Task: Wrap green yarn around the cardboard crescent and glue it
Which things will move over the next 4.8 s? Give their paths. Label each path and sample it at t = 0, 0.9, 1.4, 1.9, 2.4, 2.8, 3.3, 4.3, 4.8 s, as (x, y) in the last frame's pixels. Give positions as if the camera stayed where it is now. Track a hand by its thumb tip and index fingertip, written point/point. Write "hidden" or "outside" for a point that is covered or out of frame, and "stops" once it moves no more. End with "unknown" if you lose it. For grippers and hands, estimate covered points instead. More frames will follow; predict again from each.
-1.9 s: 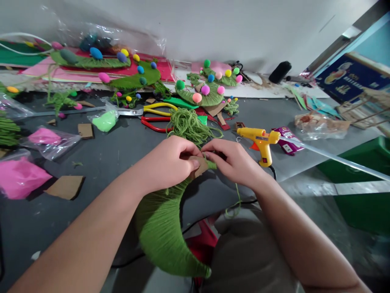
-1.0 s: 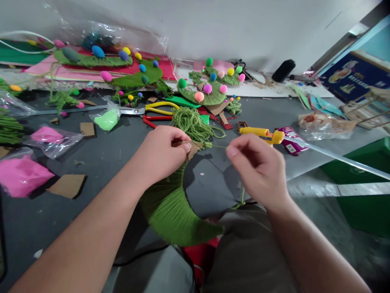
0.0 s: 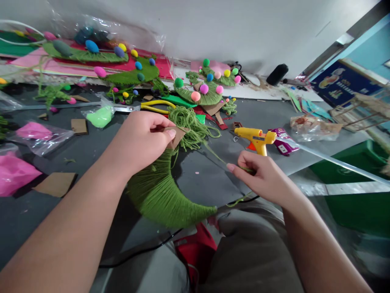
yarn-wrapped cardboard crescent: (152, 186) (163, 197) (168, 194) (168, 200) (170, 191) (161, 205) (151, 214) (162, 198) (162, 195)
green yarn strand: (219, 159) (209, 143) (206, 145) (204, 135) (192, 145) (236, 195) (234, 190) (200, 147) (215, 140)
left hand: (174, 133)/(176, 135) (195, 144)/(198, 144) (199, 143)/(199, 143) (200, 150)/(198, 153) (192, 141)/(191, 142) (205, 150)/(202, 149) (199, 166)/(193, 170) (194, 139)/(194, 141) (197, 142)/(196, 142)
right hand: (230, 169)/(250, 175) (214, 147)/(207, 146) (209, 154)/(204, 150) (208, 129)/(203, 132) (195, 149)/(190, 151) (202, 160)/(198, 166) (199, 148)/(202, 155) (206, 157)/(200, 157) (224, 133)/(224, 147)

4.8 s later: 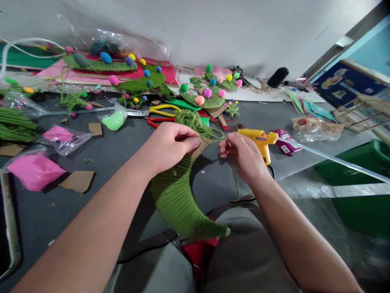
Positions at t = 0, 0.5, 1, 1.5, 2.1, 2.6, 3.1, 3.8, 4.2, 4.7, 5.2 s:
yarn-wrapped cardboard crescent: (172, 191) (175, 189) (182, 186) (187, 188) (188, 184) (189, 180) (185, 179) (171, 203) (169, 210) (176, 199) (180, 190)
green yarn strand: (219, 140) (222, 173) (225, 183) (228, 182) (229, 179) (231, 185) (209, 137) (234, 184) (234, 184) (236, 195) (233, 188)
left hand: (204, 142)/(202, 142) (206, 142)/(204, 143) (208, 144)/(205, 122) (207, 145)/(217, 128) (217, 148)/(216, 133) (212, 147)/(211, 130) (209, 139)/(209, 129) (212, 167)/(216, 163) (212, 174)/(217, 171) (206, 160)/(208, 158) (211, 151)/(211, 146)
right hand: (228, 134)/(228, 147) (220, 137)/(208, 141) (208, 133)/(210, 145) (213, 131)/(214, 145) (220, 129)/(216, 141) (215, 132)/(215, 143) (212, 147)/(209, 148) (213, 157)/(210, 160) (211, 154)/(212, 159) (213, 156)/(212, 161) (211, 155)/(209, 162)

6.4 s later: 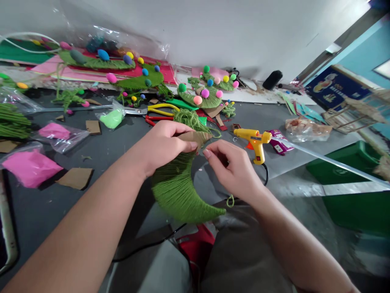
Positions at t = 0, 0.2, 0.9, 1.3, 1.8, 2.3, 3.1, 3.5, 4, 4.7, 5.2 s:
yarn-wrapped cardboard crescent: (174, 184) (173, 184) (162, 208) (165, 196) (154, 213) (158, 210) (165, 190) (158, 210) (167, 198) (171, 196) (170, 199)
green yarn strand: (230, 199) (230, 194) (235, 184) (203, 152) (210, 170) (232, 184) (231, 189) (231, 181) (200, 153) (231, 180) (232, 186)
left hand: (201, 147)/(203, 140) (202, 145)/(204, 138) (201, 169)/(202, 169) (199, 157)/(202, 156) (199, 176)/(209, 174) (198, 172)/(202, 171) (196, 153)/(201, 147) (200, 171)/(206, 169) (200, 161)/(204, 158) (206, 160)/(210, 159) (202, 161)/(203, 161)
right hand: (207, 154)/(207, 159) (205, 153)/(202, 158) (209, 155)/(211, 162) (210, 165)/(209, 172) (213, 168)/(215, 173) (205, 155)/(206, 164) (200, 160)/(197, 169) (203, 151)/(214, 159) (202, 156)/(207, 165) (209, 147)/(207, 152) (208, 148)/(210, 155)

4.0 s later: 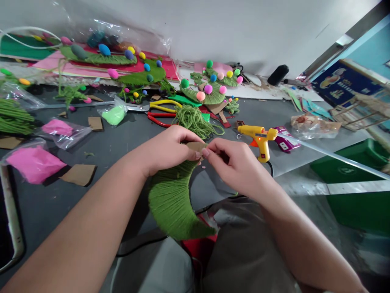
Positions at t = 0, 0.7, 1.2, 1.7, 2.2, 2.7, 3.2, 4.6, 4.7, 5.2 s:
yarn-wrapped cardboard crescent: (170, 195) (187, 184) (182, 187) (186, 176) (186, 198) (186, 183) (195, 182) (189, 181) hidden (171, 214)
green yarn strand: (204, 150) (235, 178) (237, 184) (206, 142) (235, 180) (238, 191) (236, 186) (236, 191) (236, 189) (236, 182)
left hand: (203, 158)/(207, 155) (210, 157)/(213, 157) (205, 158)/(207, 158) (203, 146)/(204, 145) (213, 164)/(212, 153) (206, 149)/(199, 141) (210, 136)/(202, 133) (206, 132)/(198, 128) (207, 131)/(199, 128) (211, 162)/(204, 159)
right hand: (206, 153)/(211, 162) (213, 144)/(211, 149) (211, 145)/(213, 152) (209, 155)/(208, 164) (212, 152)/(212, 157) (211, 146)/(217, 155) (213, 145)/(214, 152) (208, 148)/(210, 157) (208, 148)/(209, 159) (209, 152)/(211, 159)

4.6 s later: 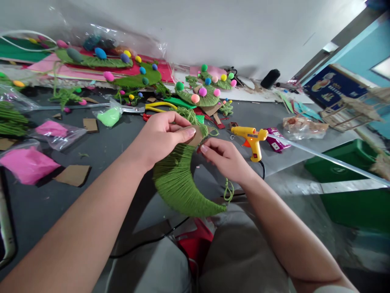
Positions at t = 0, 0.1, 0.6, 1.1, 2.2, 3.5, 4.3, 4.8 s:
yarn-wrapped cardboard crescent: (174, 174) (173, 175) (158, 207) (169, 186) (159, 208) (149, 206) (154, 213) (154, 213)
green yarn strand: (228, 189) (228, 187) (227, 180) (202, 145) (229, 177) (278, 125) (245, 105) (226, 141)
left hand: (198, 132)/(191, 129) (199, 132)/(192, 129) (204, 161)/(197, 159) (196, 141)/(190, 140) (204, 160)/(198, 159) (188, 161)/(186, 160) (198, 139)/(191, 117) (206, 167)/(225, 152)
right hand: (201, 148)/(203, 157) (201, 148)/(202, 158) (202, 152)/(204, 159) (205, 154)/(209, 162) (206, 144)/(209, 153) (362, 74)/(330, 84) (280, 94)/(265, 112) (293, 121)/(269, 136)

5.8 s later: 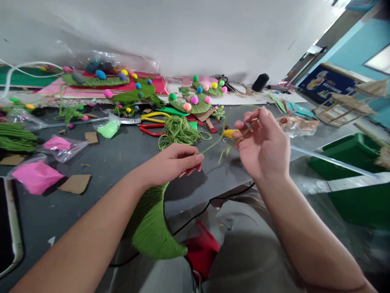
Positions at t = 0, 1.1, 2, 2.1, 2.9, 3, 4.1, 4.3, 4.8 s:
green yarn strand: (216, 142) (216, 158) (214, 169) (214, 169) (214, 164) (218, 162) (212, 161) (214, 167) (214, 160)
left hand: (206, 156)/(198, 172) (194, 155)/(191, 160) (204, 162)/(192, 171) (204, 164)/(194, 172) (204, 165)/(195, 174) (204, 166)/(197, 174) (205, 166)/(199, 170) (203, 161)/(198, 165) (204, 160)/(193, 168)
right hand: (266, 107)/(252, 121) (220, 148)/(221, 153) (202, 164)/(204, 160) (202, 162)/(203, 162) (210, 162)/(206, 154) (206, 170)/(202, 164) (209, 163)/(196, 150) (208, 159)/(207, 161) (217, 154)/(204, 139)

